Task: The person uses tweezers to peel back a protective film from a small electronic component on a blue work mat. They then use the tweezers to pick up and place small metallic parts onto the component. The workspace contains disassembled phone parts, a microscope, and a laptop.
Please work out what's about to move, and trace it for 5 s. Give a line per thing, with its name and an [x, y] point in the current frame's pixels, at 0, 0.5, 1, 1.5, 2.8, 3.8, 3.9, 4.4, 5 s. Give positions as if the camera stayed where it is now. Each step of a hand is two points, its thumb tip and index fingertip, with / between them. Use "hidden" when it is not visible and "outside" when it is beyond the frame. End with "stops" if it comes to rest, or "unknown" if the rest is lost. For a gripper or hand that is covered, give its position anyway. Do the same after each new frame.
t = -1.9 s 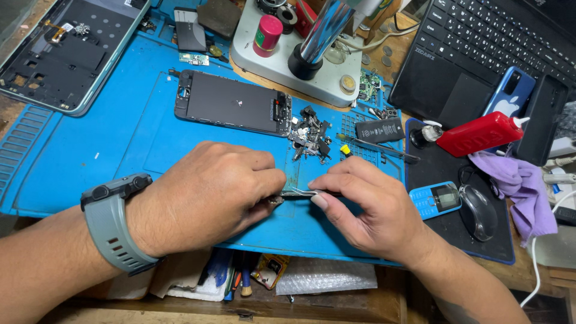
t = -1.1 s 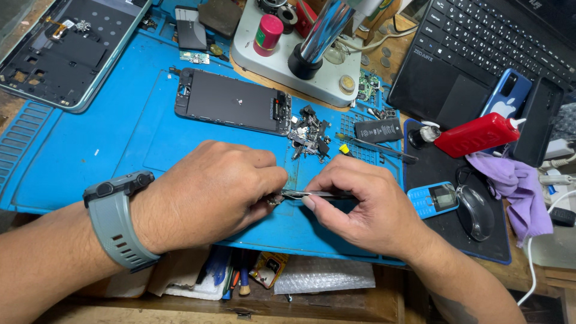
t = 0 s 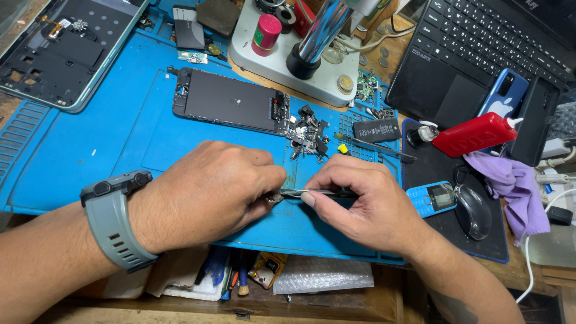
curved metal tweezers: [317, 192] [318, 190] [337, 187] [334, 189] [333, 175] [333, 175] [333, 174] [333, 182] [348, 176]
small narrow phone logic board: [284, 195] [286, 194] [288, 192] [287, 193] [284, 184] stops
left hand: [268, 209]/[266, 194] [274, 203]/[262, 195] [272, 205]/[265, 196] [274, 202]/[263, 196] [273, 198]/[282, 159] [271, 197]/[271, 176] [270, 198]/[271, 177] stops
right hand: [309, 200]/[313, 193] [308, 198]/[311, 191] [321, 194]/[318, 188] [318, 197]/[315, 191] [331, 185]/[319, 165] [325, 182]/[331, 170] [324, 182]/[330, 170] [322, 189]/[333, 176] [336, 183]/[350, 173]

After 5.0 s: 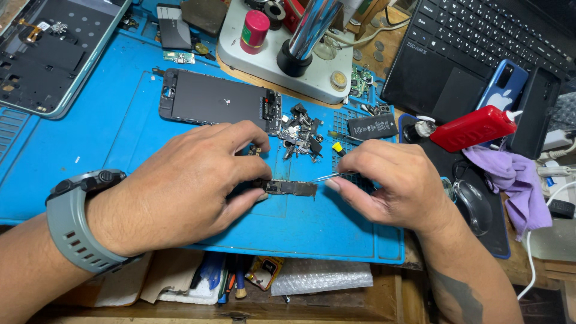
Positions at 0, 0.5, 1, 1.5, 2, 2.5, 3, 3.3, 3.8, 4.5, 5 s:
curved metal tweezers: [342, 175] [343, 185] [346, 185] [329, 184] [324, 185] [335, 176] [337, 177] [341, 180] [325, 185] [321, 187] [320, 188]
small narrow phone logic board: [279, 187] [283, 192] [279, 183] [279, 183] [279, 184] [283, 187] [279, 168] [279, 174] stops
left hand: [264, 201]/[265, 181] [263, 198]/[258, 185] [256, 182]/[256, 174] [249, 183]/[251, 181] [247, 186]/[251, 182] [249, 191]/[260, 182] [249, 191]/[256, 183] [254, 193]/[260, 180] [256, 192]/[255, 186] [249, 194]/[253, 188] [250, 194]/[253, 189]
right hand: [330, 182]/[344, 171] [339, 187]/[350, 179] [338, 192]/[358, 186] [328, 188]/[334, 180] [324, 191]/[329, 181] [331, 181]/[325, 164] [330, 185]/[325, 172] [330, 190]/[330, 174] [312, 196]/[308, 176] [312, 198]/[297, 177] [313, 198]/[298, 178]

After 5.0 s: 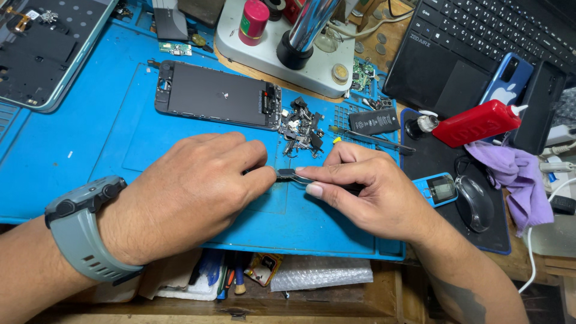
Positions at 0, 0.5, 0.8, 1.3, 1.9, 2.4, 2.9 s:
curved metal tweezers: [321, 184] [321, 184] [320, 184] [318, 183] [327, 189] [327, 200] [325, 191]
small narrow phone logic board: [279, 174] [280, 174] [280, 174] [279, 173] [276, 180] [272, 187] [276, 185]
left hand: [250, 190]/[253, 185] [249, 194]/[253, 187] [251, 196]/[254, 189] [250, 198]/[254, 189] [253, 199]/[252, 190] [267, 228]/[255, 189] [269, 200]/[262, 189]
right hand: [314, 194]/[298, 174] [313, 195]/[298, 175] [312, 195]/[297, 175] [308, 193]/[295, 174] [321, 199]/[305, 181] [325, 209]/[309, 195] [325, 205]/[312, 186]

